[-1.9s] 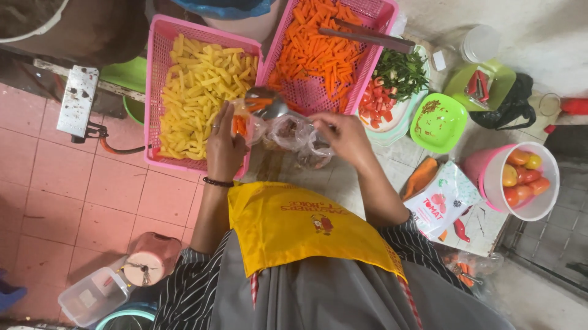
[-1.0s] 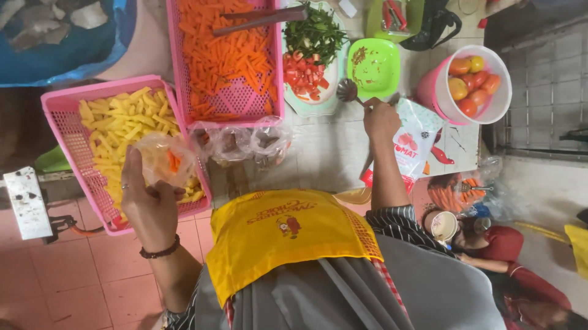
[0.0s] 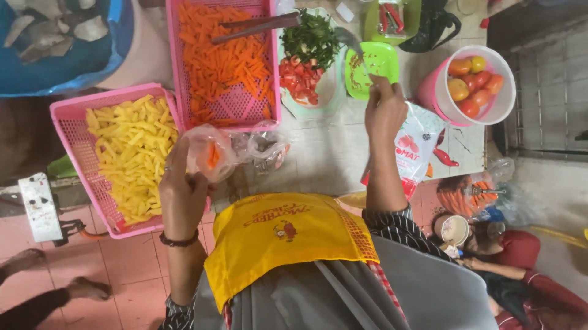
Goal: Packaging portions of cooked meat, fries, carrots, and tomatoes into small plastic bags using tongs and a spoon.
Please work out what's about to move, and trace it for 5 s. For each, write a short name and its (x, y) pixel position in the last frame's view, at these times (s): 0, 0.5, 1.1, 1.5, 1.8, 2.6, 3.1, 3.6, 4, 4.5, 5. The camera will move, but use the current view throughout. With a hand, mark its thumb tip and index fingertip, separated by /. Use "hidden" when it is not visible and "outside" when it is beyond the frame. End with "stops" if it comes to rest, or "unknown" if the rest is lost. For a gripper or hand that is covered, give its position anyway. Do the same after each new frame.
metal serving spoon: (356, 51) (373, 67) (363, 78) (358, 86) (358, 82) (348, 107) (379, 74) (375, 55) (380, 94) stops
metal tongs: (259, 26) (259, 26) (259, 26) (259, 26) (259, 26) (259, 26) (259, 26) (259, 26) (271, 30) (284, 70) (219, 121)
small clear plastic bag with food: (210, 154) (289, 155) (334, 115) (329, 125) (332, 120) (331, 110) (328, 111) (324, 149) (276, 181) (210, 221) (179, 255)
left hand: (195, 177)/(187, 140) (271, 172)/(280, 131) (342, 106)/(352, 88) (344, 99)/(350, 85) (345, 99)/(353, 89) (322, 111)/(328, 86) (313, 122)/(323, 98) (310, 156)/(325, 134) (264, 193)/(272, 170) (206, 234)/(191, 212) (173, 269)/(158, 245)
right hand: (370, 90)/(369, 79) (386, 93)/(384, 86) (378, 96)/(376, 92) (368, 109)/(368, 104) (368, 107)/(366, 102) (377, 136)/(374, 128) (391, 113)/(388, 108) (365, 77)/(371, 61) (299, 24)/(293, 10) (311, 84)/(312, 70) (243, 138)/(244, 120)

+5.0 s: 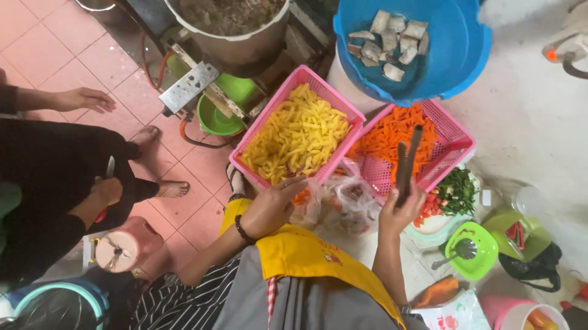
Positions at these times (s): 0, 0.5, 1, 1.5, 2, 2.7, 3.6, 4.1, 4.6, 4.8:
metal tongs: (407, 167) (278, 51) (252, 16) (276, 15) outside (223, 79) (300, 43) (305, 50) (280, 34) (288, 32)
small clear plastic bag with food: (304, 201) (224, 144) (176, 117) (187, 95) (191, 100) (187, 91) (190, 120) (174, 123) stops
left hand: (288, 203)/(305, 182) (209, 157)/(217, 129) (167, 132)/(164, 102) (171, 104)/(177, 79) (175, 108)/(182, 85) (175, 100)/(175, 71) (176, 129)/(178, 98) (159, 132)/(157, 101) (164, 131)/(166, 103) (163, 131)/(162, 102)
right hand: (396, 188)/(413, 180) (300, 78)/(301, 64) (275, 17)/(276, 18) (300, 37)/(301, 26) (266, 4)/(263, 5) (265, 106)/(264, 94) (328, 37)/(330, 34) (326, 42)/(328, 45) (312, 38)/(309, 31) (318, 33)/(320, 28)

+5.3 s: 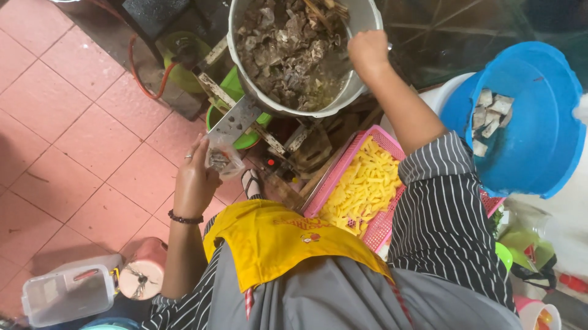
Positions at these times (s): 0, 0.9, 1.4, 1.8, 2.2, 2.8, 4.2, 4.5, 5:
metal tongs: (343, 62) (352, 43) (340, 81) (341, 78) (345, 60) (348, 82) (339, 79) (336, 79) (348, 57)
right hand: (360, 50)/(359, 52) (368, 45)/(366, 38) (353, 69)/(350, 69) (361, 75)/(348, 69) (373, 60)/(375, 54) (375, 81)/(373, 70) (361, 70)/(356, 68) (357, 70)/(351, 69) (373, 60)/(375, 52)

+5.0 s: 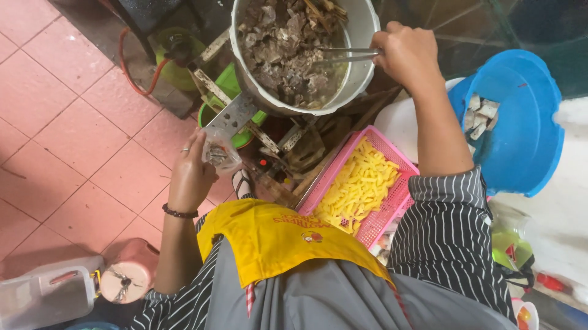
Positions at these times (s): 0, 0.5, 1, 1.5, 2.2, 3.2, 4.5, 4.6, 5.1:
metal tongs: (351, 54) (347, 72) (350, 68) (342, 87) (343, 91) (346, 79) (343, 51) (344, 53) (355, 48)
right hand: (375, 58)/(378, 51) (365, 61)/(367, 62) (371, 56)/(372, 57) (358, 78)/(354, 77) (361, 88)/(351, 78) (371, 71)/(372, 68) (366, 40)/(365, 44) (364, 43)/(364, 46) (382, 62)/(386, 49)

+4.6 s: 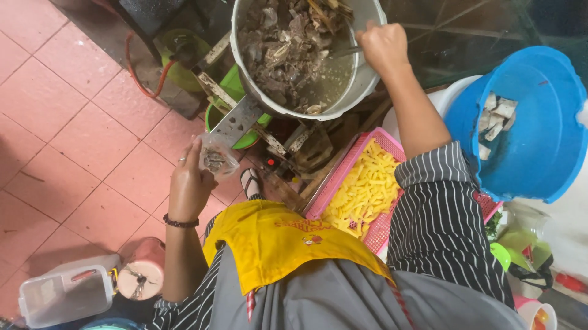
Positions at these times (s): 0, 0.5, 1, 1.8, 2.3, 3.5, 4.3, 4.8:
metal tongs: (345, 51) (356, 47) (333, 71) (293, 143) (347, 83) (344, 53) (343, 72) (304, 131)
small clear plastic bag with food: (218, 159) (222, 156) (230, 149) (245, 142) (241, 157) (223, 159) (223, 157) (242, 149)
left hand: (205, 173)/(199, 139) (209, 168)/(204, 135) (217, 160)/(214, 129) (228, 159)/(232, 125) (227, 173)/(231, 138) (210, 171)/(209, 138) (208, 169)/(210, 134) (225, 162)/(231, 126)
right hand: (366, 40)/(365, 44) (384, 60)/(388, 47) (356, 84)/(360, 73) (330, 148)/(329, 142) (374, 71)/(373, 72) (361, 62)/(365, 49) (367, 82)/(371, 72) (337, 142)/(334, 120)

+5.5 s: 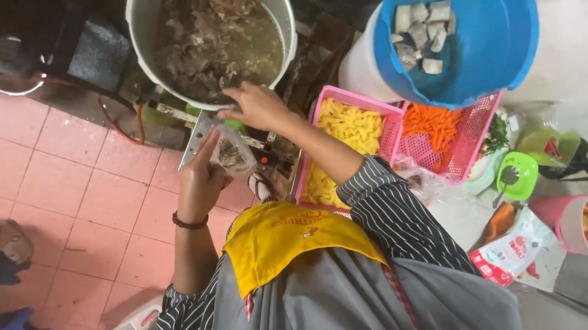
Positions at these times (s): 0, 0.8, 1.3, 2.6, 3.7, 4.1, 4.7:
small clear plastic bag with food: (232, 153) (400, 178) (439, 211) (438, 171) (438, 171) hidden hidden
empty clear plastic bag: hidden hidden hidden (456, 225) (408, 135) (395, 136) (389, 160)
left hand: (217, 169)/(217, 133) (342, 184)/(372, 178) (389, 203)/(403, 191) (387, 223)/(394, 212) (395, 143)/(391, 144) (392, 145)/(388, 140) (380, 138)/(384, 151)
right hand: (221, 117)/(229, 90) (391, 191)/(394, 189) (441, 213)/(443, 209) (467, 213)/(465, 217) (396, 175)/(405, 176) (400, 169)/(413, 177) (418, 173)/(401, 159)

